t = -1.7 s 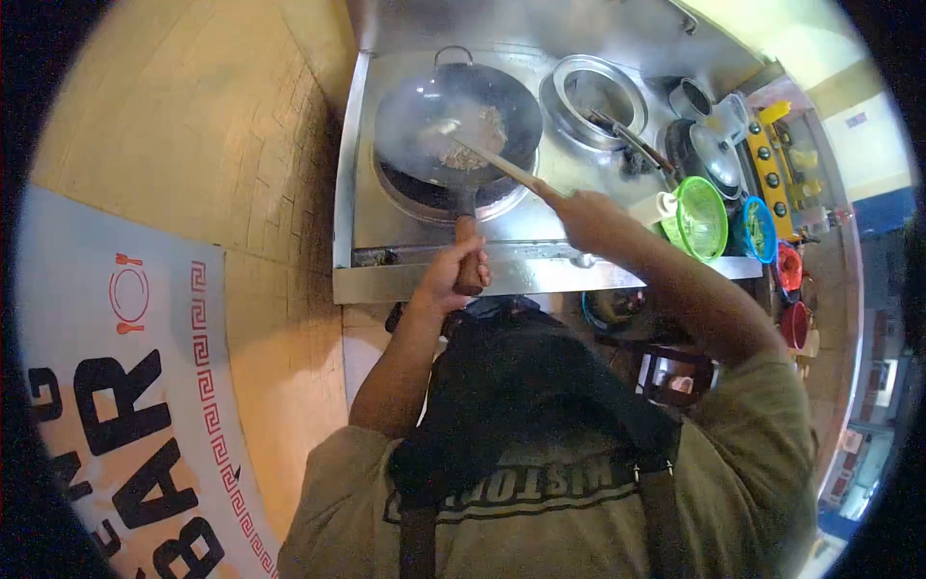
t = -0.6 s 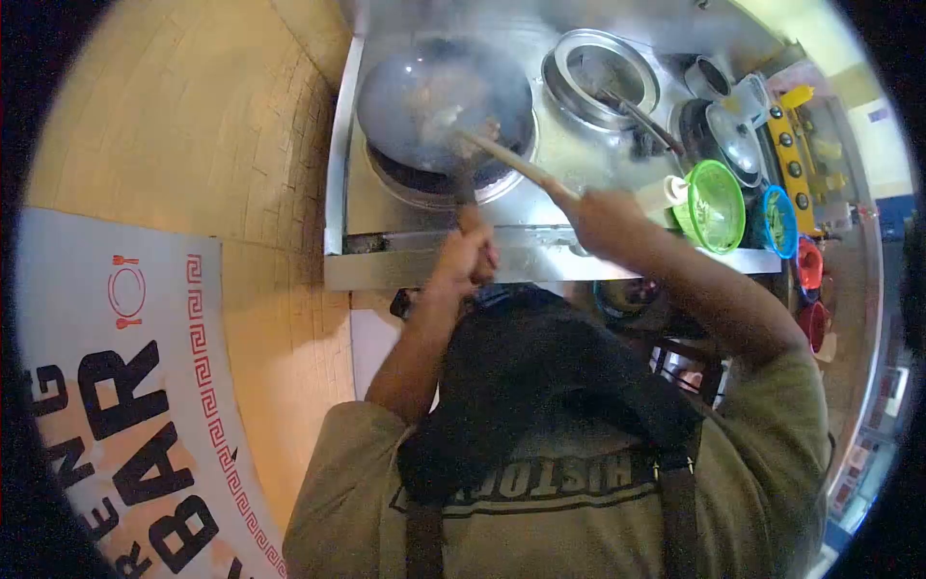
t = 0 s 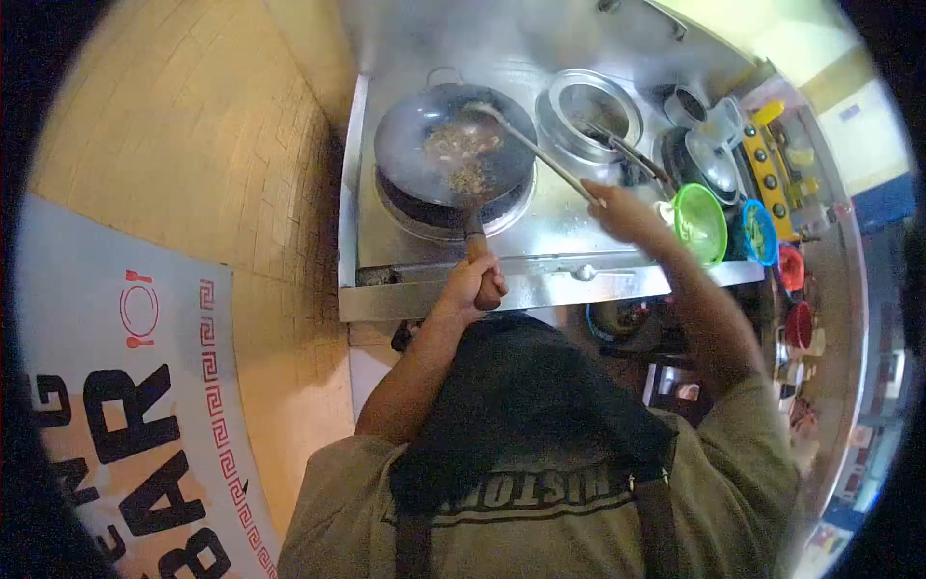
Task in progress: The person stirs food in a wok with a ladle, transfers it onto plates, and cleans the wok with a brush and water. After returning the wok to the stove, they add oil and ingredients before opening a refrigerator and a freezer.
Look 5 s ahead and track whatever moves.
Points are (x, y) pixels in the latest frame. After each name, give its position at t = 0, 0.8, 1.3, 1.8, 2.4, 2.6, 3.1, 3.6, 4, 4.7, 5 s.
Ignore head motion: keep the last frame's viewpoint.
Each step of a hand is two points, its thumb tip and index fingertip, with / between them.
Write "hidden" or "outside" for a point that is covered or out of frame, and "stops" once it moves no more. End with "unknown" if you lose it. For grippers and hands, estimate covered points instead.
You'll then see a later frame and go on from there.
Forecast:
black wok with wooden handle: (456, 146) (453, 144) (676, 243) (786, 405) (784, 462) (783, 462) (793, 453) (797, 443) (802, 432) (801, 432) (797, 446)
long all-steel ladle: (538, 152) (507, 205) (722, 305) (779, 450) (770, 496) (776, 495) (775, 476) (774, 463) (776, 456) (778, 453) (775, 466)
left hand: (495, 257)/(493, 264) (486, 256)/(480, 270) (576, 402)/(576, 391) (715, 461)/(714, 452) (740, 482)/(741, 476) (740, 485)/(741, 478) (758, 482)/(757, 477) stops
right hand: (593, 209)/(583, 183) (560, 256)/(539, 220) (707, 377)/(721, 339) (747, 493)/(763, 478) (744, 529)/(755, 522) (751, 527)/(760, 520) (764, 495)/(762, 485) (755, 474)/(758, 472) (752, 449)/(755, 440) (744, 470)/(756, 461) (745, 472)/(750, 464)

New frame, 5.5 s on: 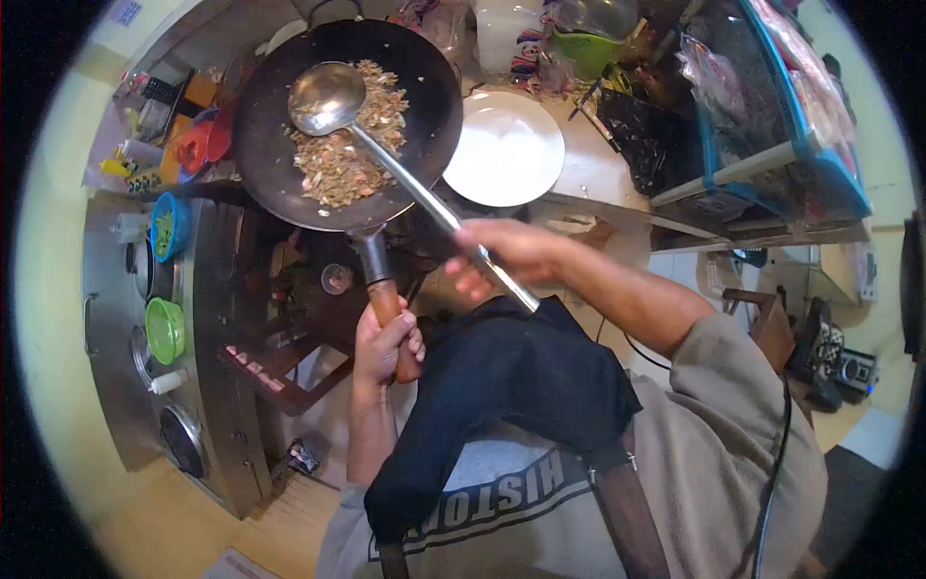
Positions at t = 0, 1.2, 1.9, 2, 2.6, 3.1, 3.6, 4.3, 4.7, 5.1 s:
black wok with wooden handle: (347, 126) (353, 116) (348, 117) (347, 120) (351, 117) (341, 111) (352, 113) (355, 107) (355, 111) (344, 108)
long all-steel ladle: (412, 185) (563, 157) (589, 144) (558, 141) (564, 176) (585, 133) (540, 141) (510, 113) (577, 182) (634, 185)
left hand: (411, 317)/(400, 303) (439, 328)/(424, 317) (446, 318)/(430, 313) (446, 319)/(430, 313) (445, 320)/(427, 307) (443, 312)/(425, 304) (447, 329)/(428, 320) (443, 325)/(426, 312) (445, 329)/(426, 319) (443, 318)/(426, 310)
right hand: (463, 231)/(453, 225) (691, 235)/(672, 200) (701, 256)/(694, 217) (676, 246)/(665, 205) (687, 257)/(672, 225) (699, 244)/(690, 206) (658, 228)/(642, 192) (645, 231)/(632, 195) (695, 268)/(682, 236) (721, 289)/(719, 253)

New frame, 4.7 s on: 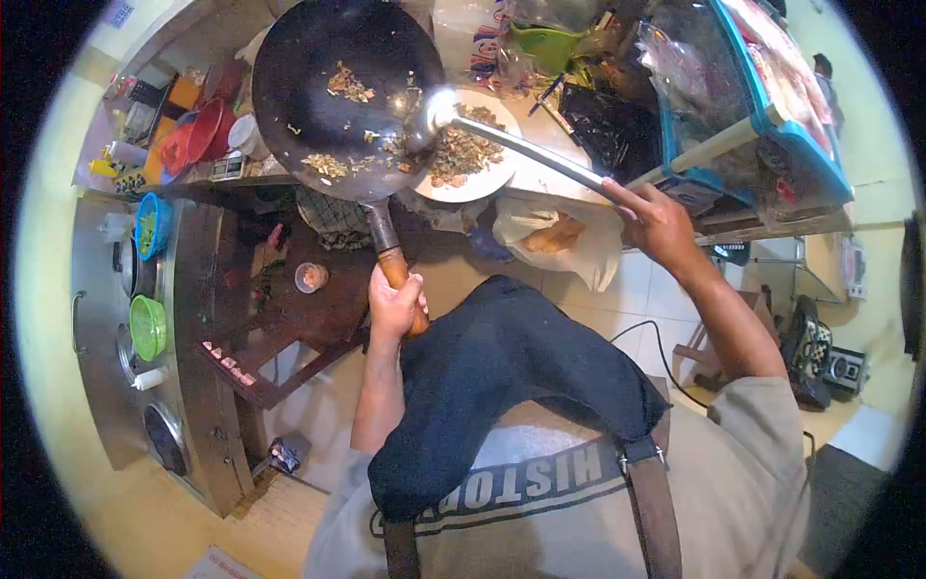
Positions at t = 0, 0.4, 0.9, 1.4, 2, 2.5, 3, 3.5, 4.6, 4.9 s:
long all-steel ladle: (521, 148) (569, 149) (469, 106) (505, 128) (501, 131) (487, 147) (502, 112) (513, 139) (500, 158) (518, 168)
right hand: (626, 212)/(609, 184) (654, 231)/(647, 200) (564, 173)/(551, 145) (605, 198)/(591, 171) (604, 210)/(590, 183) (605, 219)/(590, 192) (596, 191)/(585, 162) (604, 203)/(590, 177) (603, 221)/(587, 194) (590, 215)/(574, 188)

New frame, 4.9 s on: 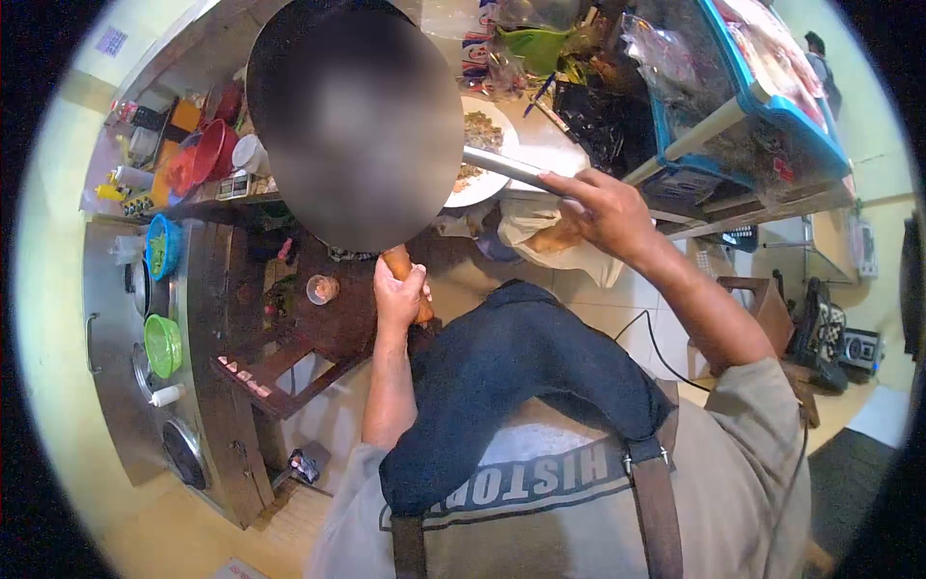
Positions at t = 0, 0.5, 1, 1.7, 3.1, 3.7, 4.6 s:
black wok with wooden handle: (347, 104) (354, 100) (343, 95) (344, 93) (327, 103) (329, 108) (325, 111)
long all-steel ladle: (499, 165) (519, 156) (519, 150) (449, 135) (493, 163) (479, 131) (404, 84)
right hand: (577, 206)/(557, 179) (615, 203)/(597, 179) (626, 204)/(611, 180) (562, 195)/(542, 169) (610, 215)/(591, 191) (598, 195)/(581, 171) (532, 156)/(515, 127)

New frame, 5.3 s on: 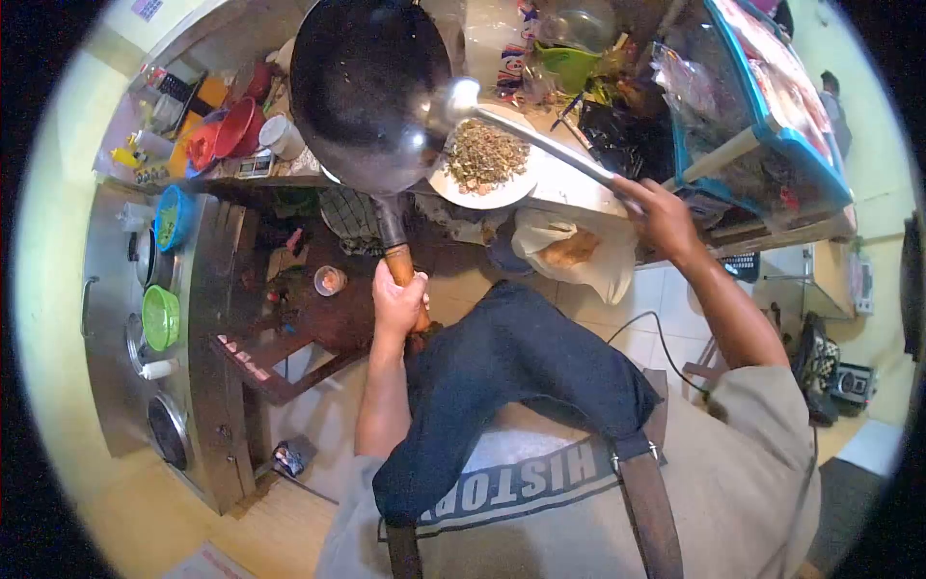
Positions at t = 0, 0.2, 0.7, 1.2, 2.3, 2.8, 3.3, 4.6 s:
black wok with wooden handle: (370, 94) (338, 97) (217, 229) (165, 371) (155, 428) stops
long all-steel ladle: (538, 140) (570, 128) (292, 256) (190, 411) (150, 430) (147, 430) (164, 440) (144, 268)
left hand: (422, 273)/(409, 263) (399, 265)/(386, 257) (284, 382)/(283, 363) (242, 459)/(237, 445) (177, 461)/(178, 457) (171, 441)/(174, 440) (167, 443)/(171, 439) (176, 340)/(181, 342)
right hand: (627, 204)/(616, 178) (650, 218)/(646, 188) (369, 320)/(370, 283) (222, 421)/(221, 411) (166, 437)/(170, 434) (160, 441)/(165, 438) (188, 395)/(183, 387) (164, 270)/(164, 257)

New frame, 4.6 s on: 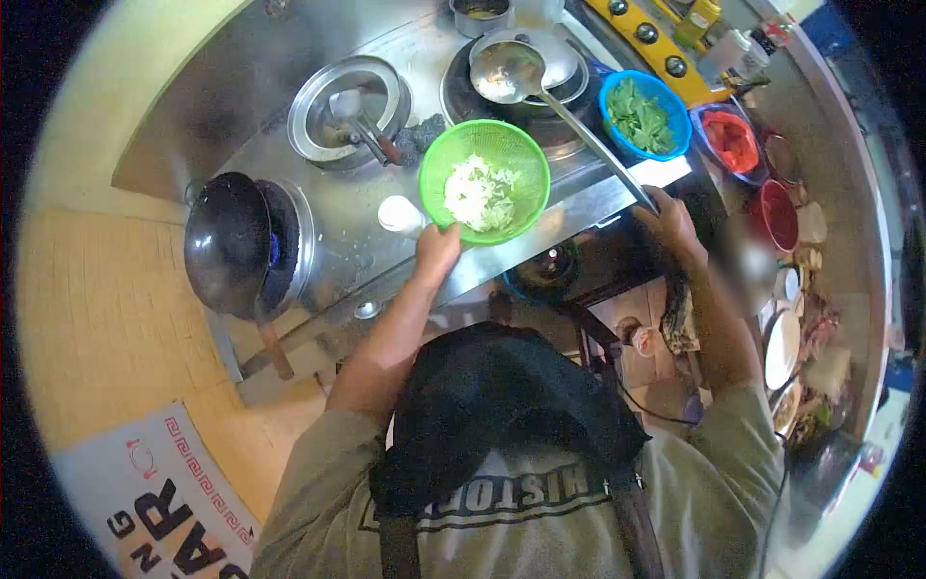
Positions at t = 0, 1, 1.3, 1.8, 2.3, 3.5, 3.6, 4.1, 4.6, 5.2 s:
long all-steel ladle: (567, 119) hidden hidden hidden (422, 150) (422, 150) (422, 150) (422, 150) (422, 150) hidden
green plastic colander with cabbage: (485, 182) (434, 194) stops
metal spatula: (370, 136) (351, 129) (379, 117) (377, 116) (368, 71) (295, 152) (295, 152) (295, 152) (295, 152) hidden
ladle with wooden handle: (363, 140) (363, 140) (363, 140) (363, 140) (363, 140) (331, 135) (335, 135) (275, 164) (262, 261) (238, 317)
left hand: (454, 225)/(450, 231) (329, 342)/(338, 342) (260, 361)/(261, 359) (279, 343)/(286, 346) (282, 358)/(281, 358) (264, 358)/(271, 359) (262, 363)/(272, 360) (237, 330)/(246, 319) (269, 259)/(280, 261) (245, 335)/(252, 330)
right hand: (637, 211)/(642, 191) (352, 172)/(359, 157) (375, 148)/(381, 139) (395, 128)/(407, 126) (420, 86)/(430, 81) (323, 153)/(328, 160) (334, 146)/(335, 153) (274, 188)/(283, 190) (273, 260)/(284, 247) (348, 123)/(351, 118)

